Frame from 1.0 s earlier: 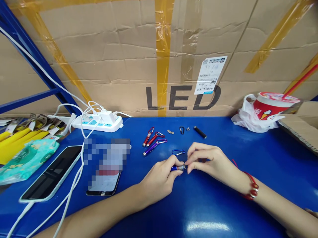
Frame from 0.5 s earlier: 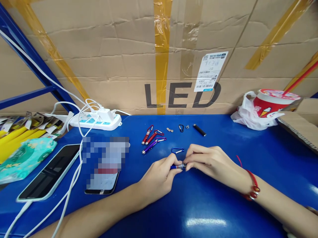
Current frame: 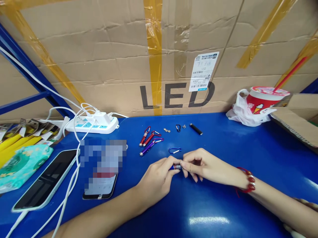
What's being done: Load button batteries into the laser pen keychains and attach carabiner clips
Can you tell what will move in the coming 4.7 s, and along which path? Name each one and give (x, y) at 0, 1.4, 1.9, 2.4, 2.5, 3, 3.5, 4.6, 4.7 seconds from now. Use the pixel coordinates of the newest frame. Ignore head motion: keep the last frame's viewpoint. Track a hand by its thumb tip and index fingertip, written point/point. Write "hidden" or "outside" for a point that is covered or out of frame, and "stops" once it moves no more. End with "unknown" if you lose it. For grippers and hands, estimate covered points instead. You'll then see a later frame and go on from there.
blue laser pen: (173, 167) (160, 153) (165, 157) (164, 158) (164, 159) (167, 161) (172, 162) hidden hidden
blue carabiner clip: (174, 151) (175, 161) (175, 163) (175, 159) (176, 160) (180, 149) (177, 155) (161, 141) (161, 141)
left hand: (176, 168)/(182, 171) (169, 153)/(166, 156) (173, 160)/(169, 162) (171, 155)/(169, 162) (172, 156)/(169, 163) (176, 162)/(172, 165) (176, 163)/(175, 169) (150, 149)/(157, 145) (155, 151)/(162, 146)
right hand: (176, 166)/(186, 179) (179, 163)/(179, 165) (178, 167)/(177, 168) (178, 166)/(171, 158) (178, 166)/(172, 159) (185, 155)/(177, 149) (184, 164)/(173, 155) (197, 137)/(193, 135) (199, 137)/(193, 137)

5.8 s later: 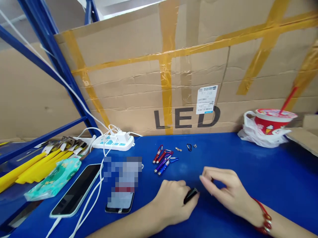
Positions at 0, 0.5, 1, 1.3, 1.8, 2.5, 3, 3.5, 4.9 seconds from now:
button battery: (180, 150) (180, 150) (180, 150) (180, 150) (180, 150) (180, 150) (180, 150) (180, 150) (186, 173)
left hand: (195, 194)/(188, 202) (196, 193)/(189, 203) (193, 195)/(190, 203) (193, 199)/(193, 204) (195, 198)/(192, 205) (195, 200)/(194, 203) (197, 198)/(189, 202) stops
right hand: (198, 174)/(209, 192) (197, 163)/(217, 178) (196, 169)/(218, 187) (200, 169)/(211, 187) (203, 171)/(218, 188) (195, 183)/(196, 181) (194, 164)/(194, 166) (193, 170)/(188, 167) (191, 176)/(184, 172)

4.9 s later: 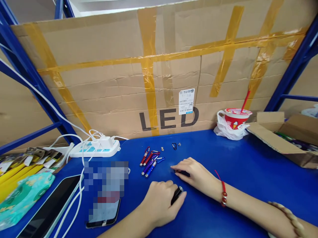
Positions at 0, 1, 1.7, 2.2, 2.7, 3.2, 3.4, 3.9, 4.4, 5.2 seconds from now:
black laser pen: (176, 195) (175, 195) (175, 192) (174, 188) (170, 185) (171, 186) (172, 187) stops
button battery: (172, 171) (175, 176) (172, 180) (175, 173) (173, 179) hidden hidden hidden hidden hidden
button battery: (163, 150) (163, 150) (163, 150) (163, 150) (163, 150) (163, 150) (163, 150) (163, 150) (168, 155) (178, 165)
left hand: (182, 192)/(175, 199) (181, 192)/(174, 201) (181, 190)/(175, 199) (179, 184)/(173, 194) (174, 181)/(171, 191) (174, 185)/(173, 190) (176, 185)/(174, 191) (178, 184)/(174, 194) (178, 186)/(173, 194) (179, 182)/(172, 198)
right hand: (176, 173)/(170, 171) (176, 178)/(170, 176) (173, 181)/(171, 182) (176, 172)/(176, 175) (176, 181)/(173, 180) (175, 187)/(175, 186) (175, 186)/(178, 184) (169, 162)/(163, 155) (172, 161)/(170, 159) (179, 166)/(179, 167)

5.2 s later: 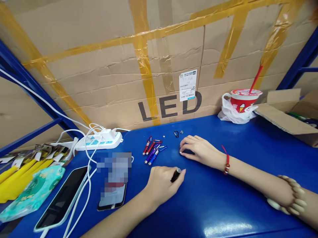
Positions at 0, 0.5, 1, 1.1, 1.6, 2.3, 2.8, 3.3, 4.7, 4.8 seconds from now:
button battery: (180, 152) (175, 163) hidden hidden hidden hidden hidden hidden hidden hidden
button battery: (163, 136) (163, 136) (163, 136) (163, 136) (163, 136) (180, 152) (186, 167) (184, 168) hidden hidden
left hand: (181, 169)/(175, 183) (176, 167)/(176, 177) (176, 169)/(178, 174) (177, 168)/(177, 176) (179, 168)/(177, 178) (179, 171)/(177, 180) (180, 171)/(177, 181) (181, 172)/(177, 182) (180, 168)/(177, 176) (182, 168)/(177, 175)
right hand: (181, 154)/(182, 154) (179, 166)/(175, 164) (179, 174)/(175, 170) (180, 169)/(176, 167) (172, 147)/(166, 143) (177, 152)/(180, 152) (183, 168)/(185, 166) (182, 167)/(185, 167) (180, 156)/(178, 156) (183, 144)/(180, 141)

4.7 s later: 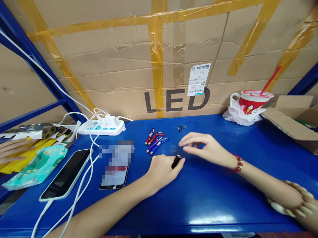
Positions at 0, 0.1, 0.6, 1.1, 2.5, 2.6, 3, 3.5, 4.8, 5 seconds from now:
black laser pen: (175, 162) (176, 162) (176, 159) (175, 154) (189, 180) (189, 179) (176, 154) (176, 153) (178, 156) (179, 158)
silver pen end cap: (185, 127) (185, 127) (185, 129) (187, 131) (175, 159) (176, 158) (180, 149) (182, 151) (183, 155) (184, 157)
left hand: (182, 159)/(177, 166) (184, 159)/(178, 166) (185, 161)/(178, 166) (178, 155)/(180, 159) (197, 184)/(188, 179) (195, 182)/(188, 178) (180, 155)/(182, 159) (179, 155)/(184, 155) (181, 157)/(185, 160) (181, 159)/(184, 163)
right hand: (184, 147)/(181, 147) (187, 137)/(184, 134) (187, 130)/(184, 131) (187, 133)/(187, 132) (176, 160)/(174, 161) (177, 158)/(177, 160) (180, 147)/(184, 147) (181, 153)/(184, 154) (184, 156)/(184, 156) (184, 158)/(185, 158)

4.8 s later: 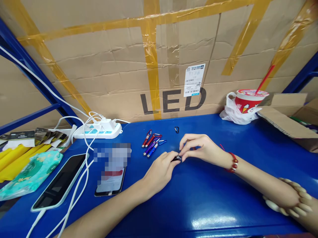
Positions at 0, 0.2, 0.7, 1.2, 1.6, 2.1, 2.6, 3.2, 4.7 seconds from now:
right hand: (181, 159)/(180, 159) (180, 161)/(182, 160) (176, 158)/(180, 159) (174, 154)/(180, 158) (177, 163)/(181, 161) (175, 160)/(180, 163) (181, 159)/(180, 158) (178, 158)/(180, 158) (184, 155)/(181, 158)

